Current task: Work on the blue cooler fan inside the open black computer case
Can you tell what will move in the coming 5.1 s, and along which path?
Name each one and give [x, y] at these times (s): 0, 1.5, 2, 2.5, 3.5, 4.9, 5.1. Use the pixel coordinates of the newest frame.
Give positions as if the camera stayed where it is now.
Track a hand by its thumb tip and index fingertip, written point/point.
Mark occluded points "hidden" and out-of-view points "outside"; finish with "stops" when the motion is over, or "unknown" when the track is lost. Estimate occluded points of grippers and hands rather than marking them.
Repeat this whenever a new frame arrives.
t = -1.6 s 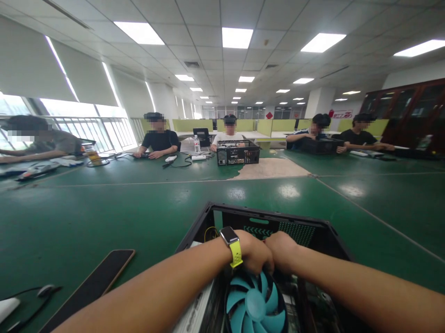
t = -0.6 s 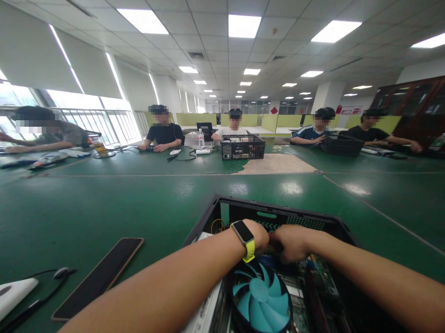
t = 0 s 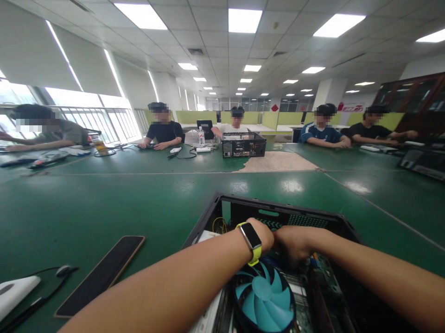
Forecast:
open black computer case with blue fan: [273, 268] [273, 268] [273, 268] [319, 168] [331, 152] stops
right hand: [298, 268]/[285, 260] [282, 261]/[279, 246] unknown

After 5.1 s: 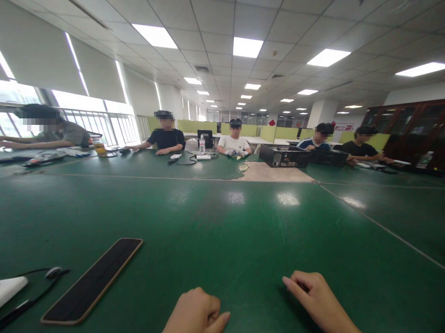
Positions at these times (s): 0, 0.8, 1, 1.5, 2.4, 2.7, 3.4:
right hand: [284, 279]/[300, 299] [284, 282]/[297, 303] [284, 282]/[296, 303] [283, 283]/[292, 303] [283, 285]/[291, 306] stops

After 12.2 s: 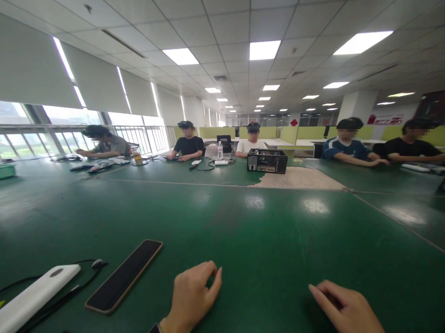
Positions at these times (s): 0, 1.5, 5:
left hand: [219, 271]/[212, 282] [215, 283]/[212, 291] [223, 302]/[207, 316]
right hand: [310, 293]/[317, 312] [307, 303]/[321, 327] [300, 310]/outside

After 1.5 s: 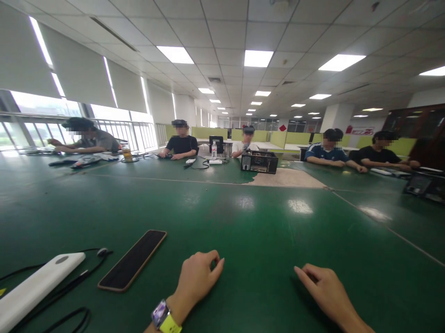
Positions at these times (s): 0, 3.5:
left hand: [221, 260]/[217, 268] [227, 277]/[214, 288]

